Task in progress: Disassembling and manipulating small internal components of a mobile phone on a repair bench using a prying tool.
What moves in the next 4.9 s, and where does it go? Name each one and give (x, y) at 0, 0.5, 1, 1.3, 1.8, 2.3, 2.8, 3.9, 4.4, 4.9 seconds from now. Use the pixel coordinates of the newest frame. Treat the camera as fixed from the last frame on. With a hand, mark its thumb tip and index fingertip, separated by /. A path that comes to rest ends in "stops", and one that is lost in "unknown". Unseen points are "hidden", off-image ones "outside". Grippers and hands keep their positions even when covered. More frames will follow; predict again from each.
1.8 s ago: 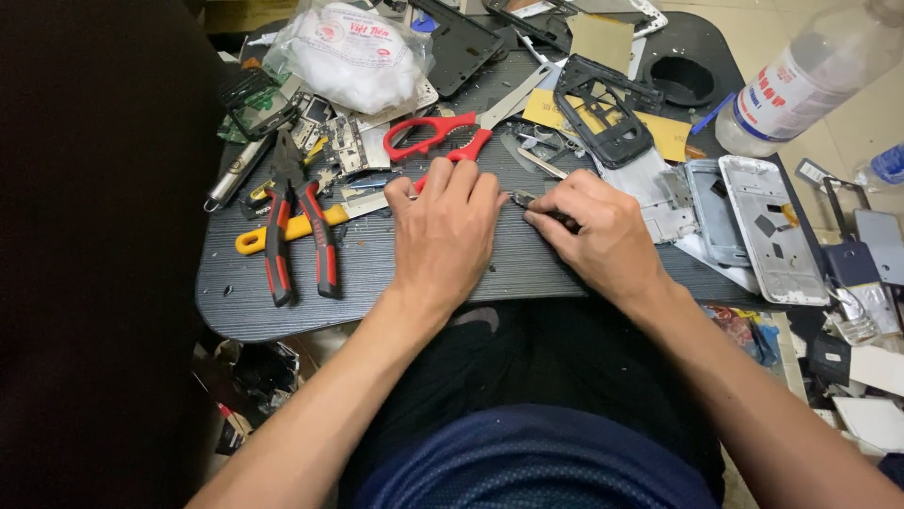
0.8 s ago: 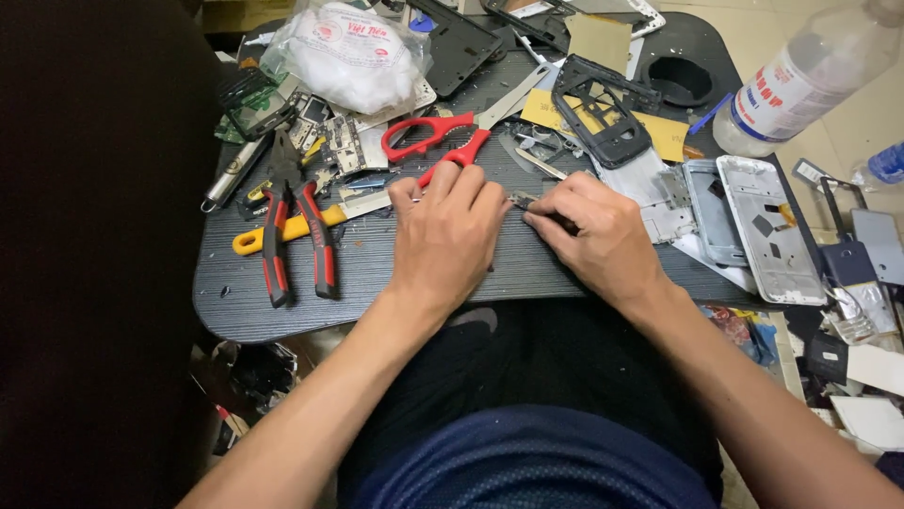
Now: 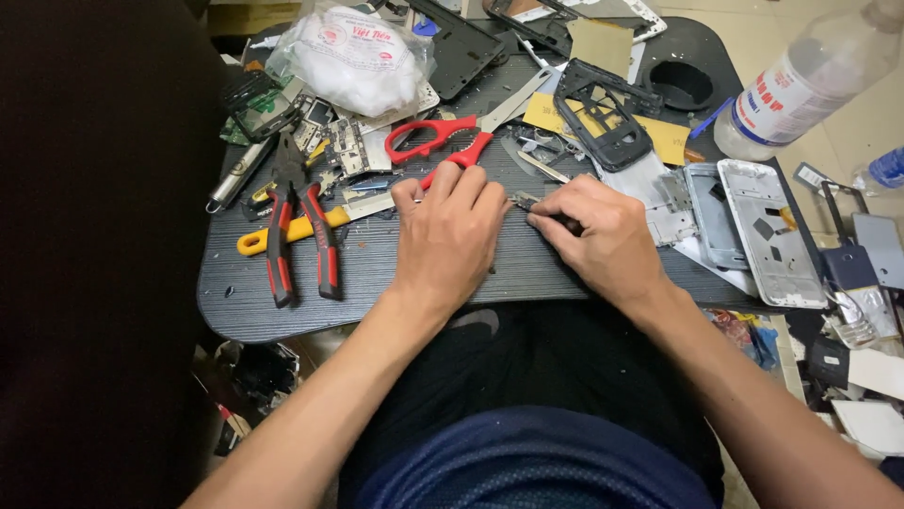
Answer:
curved metal tweezers: hidden hidden (461, 198) (488, 207) (491, 213) (496, 205) (495, 203) (498, 201) (496, 201) (481, 180)
left hand: (508, 197)/(489, 211) (494, 189)/(480, 202) (485, 203)/(481, 197) (508, 207)/(498, 211) (505, 211)/(493, 227) (507, 206)/(485, 217) (508, 201)/(494, 213) (510, 203)/(500, 216) (509, 199)/(498, 210) (500, 177)/(484, 186)

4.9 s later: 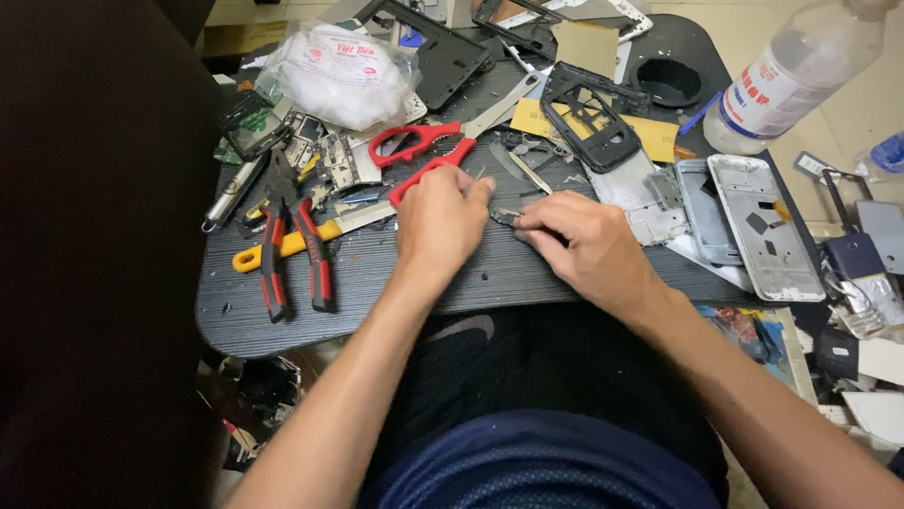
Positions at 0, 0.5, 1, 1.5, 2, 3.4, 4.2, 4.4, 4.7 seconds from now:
curved metal tweezers: (469, 187) (475, 209) (476, 210) (483, 211) (482, 202) (461, 188) (481, 219) (478, 209) (485, 199)
small black phone component: (528, 225) (527, 213) (520, 211) (520, 211) (518, 210) (515, 218) (501, 200) (526, 185) (526, 191)
left hand: (487, 183)/(473, 192) (491, 215)/(481, 230) (492, 215)/(482, 231) (496, 216)/(477, 218) (495, 209)/(477, 212) (478, 184)/(472, 170) (488, 223)/(496, 177) (483, 213)/(488, 178) (488, 202)/(508, 183)
right hand: (525, 227)/(516, 231) (521, 214)/(514, 197) (524, 216)/(507, 201) (526, 211)/(509, 199) (521, 217)/(507, 209) (502, 185)/(514, 170) (511, 183)/(508, 175) (545, 164)/(545, 154) (530, 195)/(515, 174)

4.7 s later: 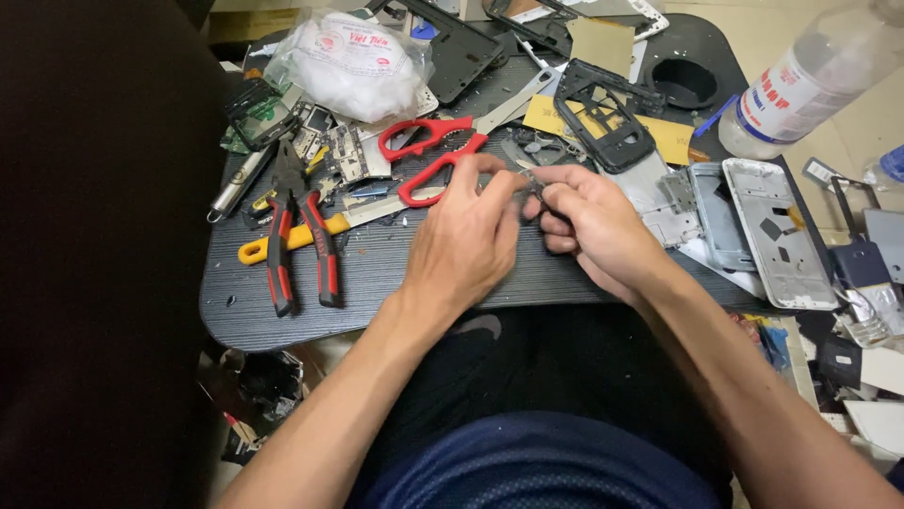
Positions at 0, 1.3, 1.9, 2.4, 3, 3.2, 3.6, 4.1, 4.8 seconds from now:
curved metal tweezers: (501, 198) (476, 212) (470, 215) (469, 215) (471, 209) (468, 204) (472, 212) (471, 211) (467, 218)
small black phone component: (540, 191) (518, 206) (515, 207) stops
left hand: (505, 202)/(525, 183) (492, 217)/(465, 221) (486, 220)/(462, 231) (485, 216)/(463, 227) (493, 211)/(467, 217) (491, 207)/(471, 220) (491, 218)/(470, 232) (491, 214)/(464, 219) (488, 222)/(463, 235)
right hand: (545, 195)/(529, 173) (521, 198)/(508, 199) (522, 199)/(517, 200) (520, 201)/(517, 201) (521, 202)/(517, 201) (522, 204)/(518, 203) stops

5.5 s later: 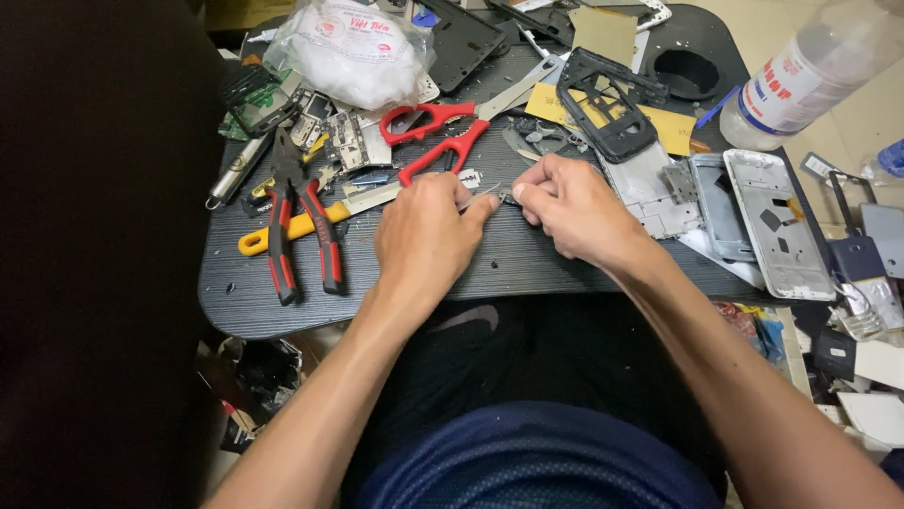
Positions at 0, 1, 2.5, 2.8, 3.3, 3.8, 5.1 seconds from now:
curved metal tweezers: (468, 202) (469, 187) (475, 173) (476, 176) (478, 193) (489, 201) (494, 200)
small black phone component: (516, 199) (541, 189) (546, 195) (546, 195) (541, 206) stops
left hand: (487, 204)/(467, 218) (495, 184)/(471, 194) (495, 172)/(477, 171) (499, 175)/(481, 177) (497, 189)/(481, 204) (504, 199)/(478, 225) (505, 199)/(483, 216)
right hand: (522, 189)/(515, 196) (532, 185)/(538, 177) (576, 147)/(581, 158) (575, 160)/(581, 124) (529, 204)/(527, 189) (526, 207)/(528, 194) (526, 203)/(535, 194)

